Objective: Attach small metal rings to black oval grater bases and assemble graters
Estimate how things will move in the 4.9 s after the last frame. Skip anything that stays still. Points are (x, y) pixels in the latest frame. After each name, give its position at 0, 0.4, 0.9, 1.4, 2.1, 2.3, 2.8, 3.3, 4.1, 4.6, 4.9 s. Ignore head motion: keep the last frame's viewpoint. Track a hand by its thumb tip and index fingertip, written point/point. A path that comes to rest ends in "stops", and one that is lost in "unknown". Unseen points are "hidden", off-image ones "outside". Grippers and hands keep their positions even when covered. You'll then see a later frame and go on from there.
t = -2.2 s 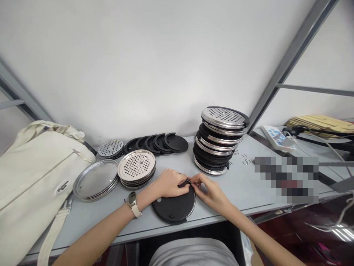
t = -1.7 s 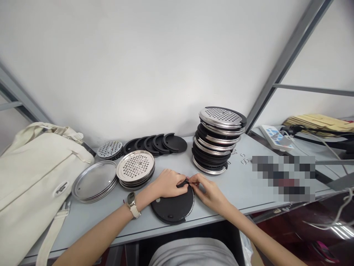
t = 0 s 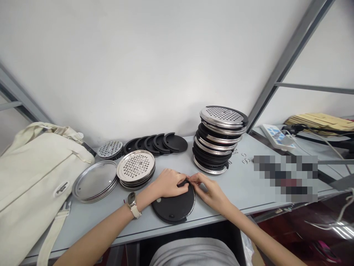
right hand: (194, 184)/(190, 183) (194, 184)/(190, 184) (194, 184)/(189, 183) (194, 184)/(189, 181) (194, 184)/(190, 184) (195, 185)/(190, 184) (194, 184)/(189, 180) (194, 184)/(187, 177) stops

